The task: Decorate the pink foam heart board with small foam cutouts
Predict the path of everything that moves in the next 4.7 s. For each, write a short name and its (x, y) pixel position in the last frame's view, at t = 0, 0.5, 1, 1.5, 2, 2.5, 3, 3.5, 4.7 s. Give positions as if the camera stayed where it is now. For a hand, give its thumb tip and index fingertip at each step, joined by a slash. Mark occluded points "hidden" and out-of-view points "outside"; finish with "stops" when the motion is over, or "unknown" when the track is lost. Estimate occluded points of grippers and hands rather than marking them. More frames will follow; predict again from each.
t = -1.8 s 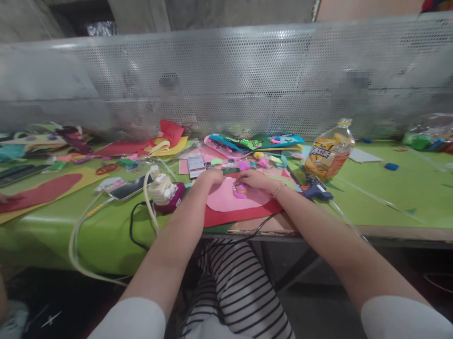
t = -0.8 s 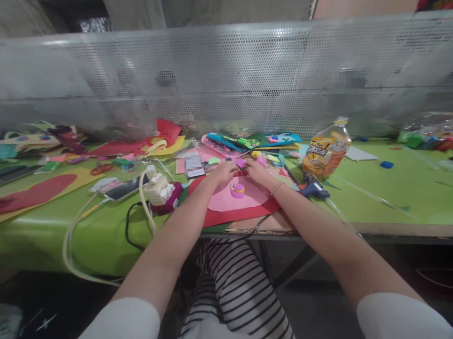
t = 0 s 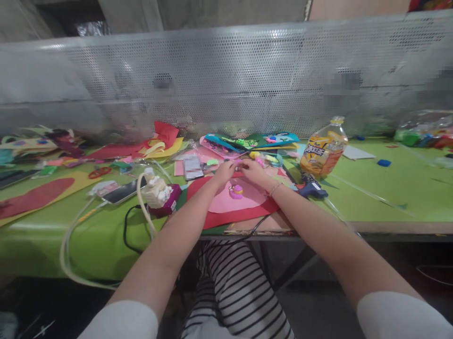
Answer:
left hand: (235, 163)/(237, 170) (236, 155)/(238, 164) (240, 155)/(242, 161) (239, 156)/(241, 166) unknown
right hand: (242, 168)/(237, 171) (239, 163)/(234, 160) (244, 156)/(241, 159) (239, 157)/(237, 161) (233, 162)/(231, 165) (238, 158)/(240, 161) (241, 168)/(236, 169) (238, 178)/(233, 179) (242, 172)/(237, 174)

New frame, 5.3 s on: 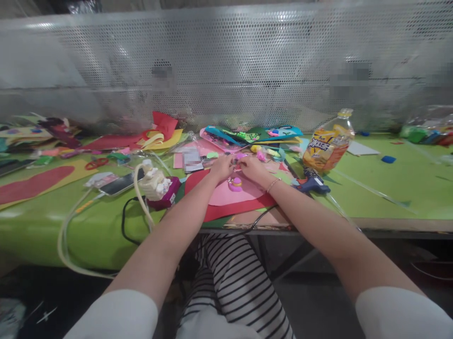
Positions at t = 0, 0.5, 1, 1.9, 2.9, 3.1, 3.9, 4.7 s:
left hand: (234, 166)/(233, 164) (223, 161)/(225, 161) (225, 163)/(222, 159) (225, 162)/(221, 159) (223, 164)/(221, 159) (223, 164)/(221, 159) (218, 161)/(217, 160) (212, 164)/(215, 160)
right hand: (242, 164)/(237, 168) (238, 172)/(234, 173) (239, 173)/(231, 170) unknown

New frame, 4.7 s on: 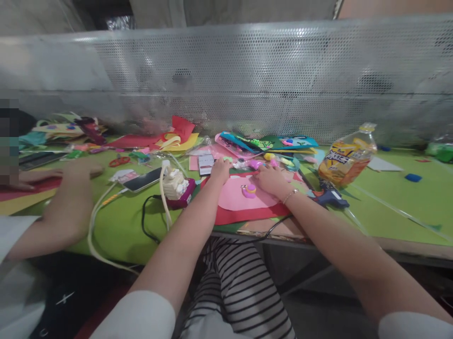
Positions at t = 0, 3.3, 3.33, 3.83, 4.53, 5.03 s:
left hand: (226, 168)/(228, 164) (249, 173)/(236, 173) (249, 172)/(237, 173) (245, 173)/(237, 173) stops
right hand: (256, 178)/(257, 179) (254, 174)/(250, 174) (253, 174)/(249, 176) (256, 170)/(254, 174) (255, 176)/(247, 174) (256, 176)/(247, 174)

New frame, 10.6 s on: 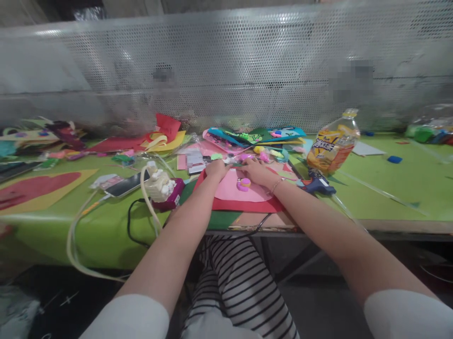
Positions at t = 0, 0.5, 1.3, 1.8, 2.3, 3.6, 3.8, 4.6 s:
left hand: (231, 165)/(223, 167) (231, 163)/(223, 166) (230, 162)/(225, 166) (231, 166)/(224, 168) (236, 166)/(223, 167) (235, 166)/(224, 167) (237, 167)/(224, 168) (242, 172)/(240, 174)
right hand: (246, 171)/(236, 171) (245, 170)/(236, 169) (244, 171)/(234, 169) (245, 171)/(233, 167) (245, 170)/(236, 165) (247, 172)/(240, 173) (248, 170)/(241, 167) (256, 172)/(251, 175)

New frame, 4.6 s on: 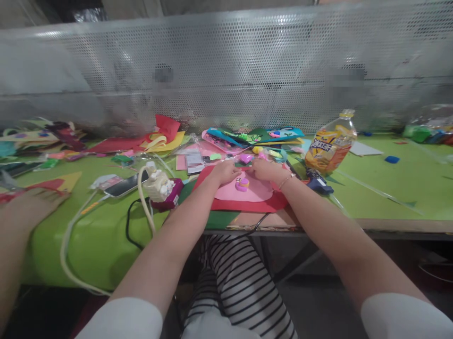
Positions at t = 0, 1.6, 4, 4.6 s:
left hand: (240, 173)/(238, 174) (240, 173)/(237, 162) (212, 156)/(215, 156) (212, 154)/(212, 155)

